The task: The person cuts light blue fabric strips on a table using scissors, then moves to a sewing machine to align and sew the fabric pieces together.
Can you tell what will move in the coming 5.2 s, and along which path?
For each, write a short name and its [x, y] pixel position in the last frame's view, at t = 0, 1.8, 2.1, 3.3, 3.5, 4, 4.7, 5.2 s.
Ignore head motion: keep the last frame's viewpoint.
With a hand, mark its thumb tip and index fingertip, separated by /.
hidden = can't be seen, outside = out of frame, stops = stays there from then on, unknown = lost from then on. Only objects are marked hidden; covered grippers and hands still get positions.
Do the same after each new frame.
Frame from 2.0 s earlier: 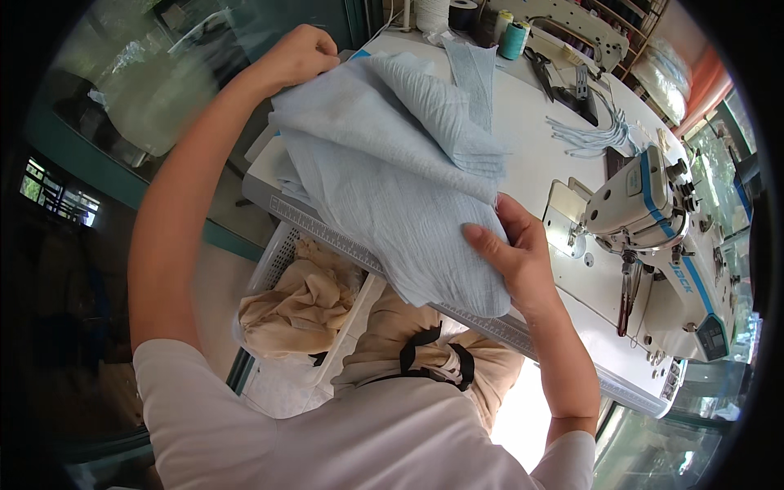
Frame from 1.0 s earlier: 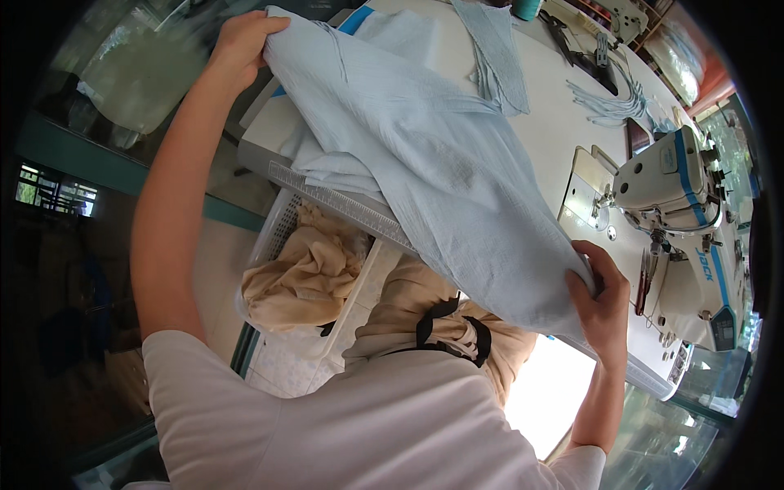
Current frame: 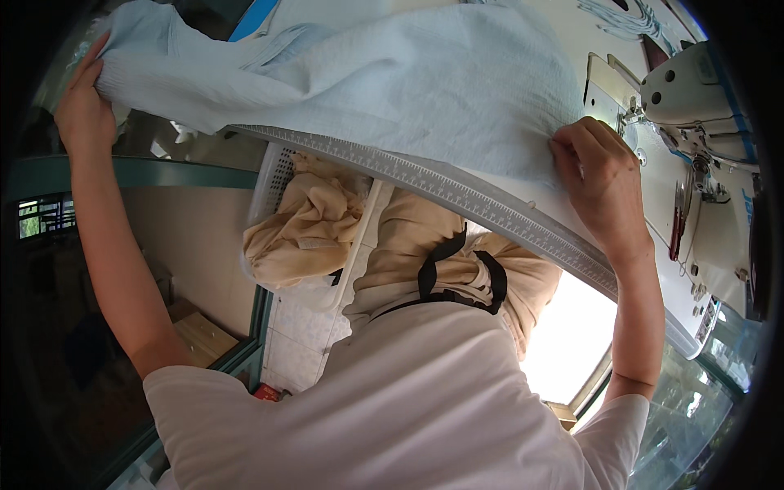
large light blue fabric panel: [355, 86] [357, 14] outside hidden hidden hidden [592, 249] [480, 178]
left hand: [97, 60]/[106, 37] [205, 47]/[204, 52] unknown

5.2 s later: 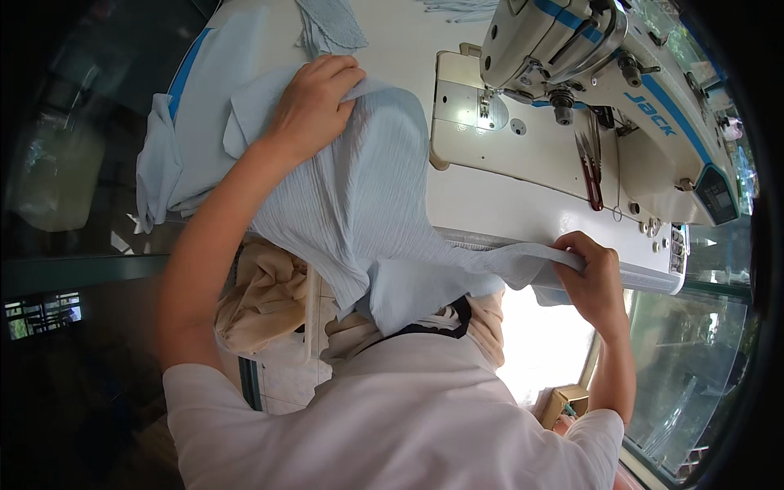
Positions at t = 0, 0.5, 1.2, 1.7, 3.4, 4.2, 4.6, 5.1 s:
large light blue fabric panel: [361, 208] [353, 217] [397, 205] [423, 202] [586, 484] [421, 365] [416, 339] [431, 351]
left hand: [344, 95]/[362, 70] [354, 28]/[374, 17] [411, 175]/[426, 143] [433, 198]/[458, 152] [482, 383]/[489, 346] [378, 354]/[388, 340] [354, 340]/[363, 322] [377, 299]/[394, 289]
right hand: [563, 263]/[559, 248] [544, 336]/[548, 319] [427, 300]/[434, 290] [511, 227]/[513, 225] unknown

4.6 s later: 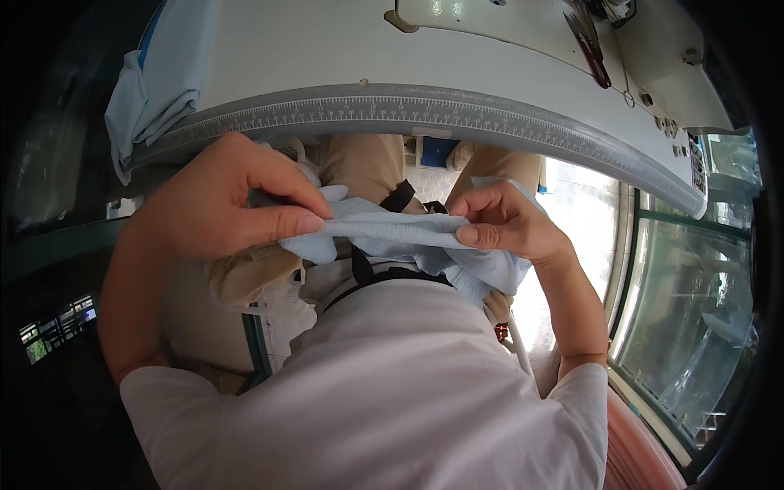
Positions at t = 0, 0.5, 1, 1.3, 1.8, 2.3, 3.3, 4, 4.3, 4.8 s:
large light blue fabric panel: [398, 235] [419, 248] [285, 122] [376, 88] [378, 82] [383, 113] [352, 101] [308, 71] stops
left hand: [312, 233]/[326, 213] [355, 202]/[373, 187] [197, 24]/outside [348, 38]/[357, 10] [366, 29]/[369, 3] [391, 63]/[400, 11] [398, 15]/outside outside outside outside
right hand: [456, 241]/[447, 233] [508, 228]/[503, 224] [514, 241]/[501, 228] [464, 227]/[471, 231] [430, 200]/[437, 180] [406, 262]/[433, 264] [450, 238]/[453, 224] [338, 21]/[336, 7] outside outside

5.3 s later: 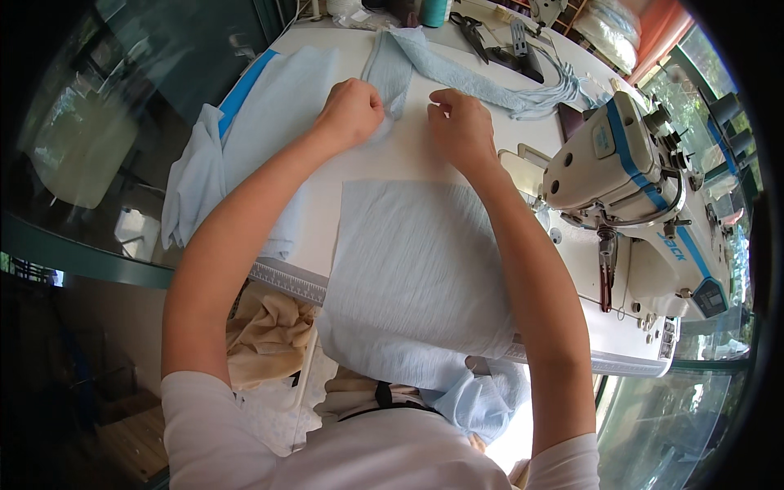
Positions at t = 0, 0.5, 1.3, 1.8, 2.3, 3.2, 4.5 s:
large light blue fabric panel: [410, 276] [410, 276] [410, 276] [410, 276] [410, 276] [410, 276] [436, 320]
light blue fabric strip: [392, 83] [393, 107] [500, 290] [484, 299] stops
light blue fabric strip: hidden [365, 146] [381, 91] [375, 98] stops
metal tweezers: [618, 254] [618, 254] [618, 254] [618, 254] [618, 254] [618, 254] [612, 233]
left hand: [375, 111]/[374, 113] [387, 85]/[387, 85] [371, 165]/[371, 139] [502, 228]/[489, 216] [501, 234]/[492, 225] [510, 235]/[504, 229] [497, 262]/[513, 237]
right hand: [438, 108]/[434, 101] [430, 42]/[415, 79] [483, 367]/[477, 348] [459, 376]/[458, 390] [445, 395]/[444, 401] [459, 389]/[451, 389] [612, 232]/[615, 228]

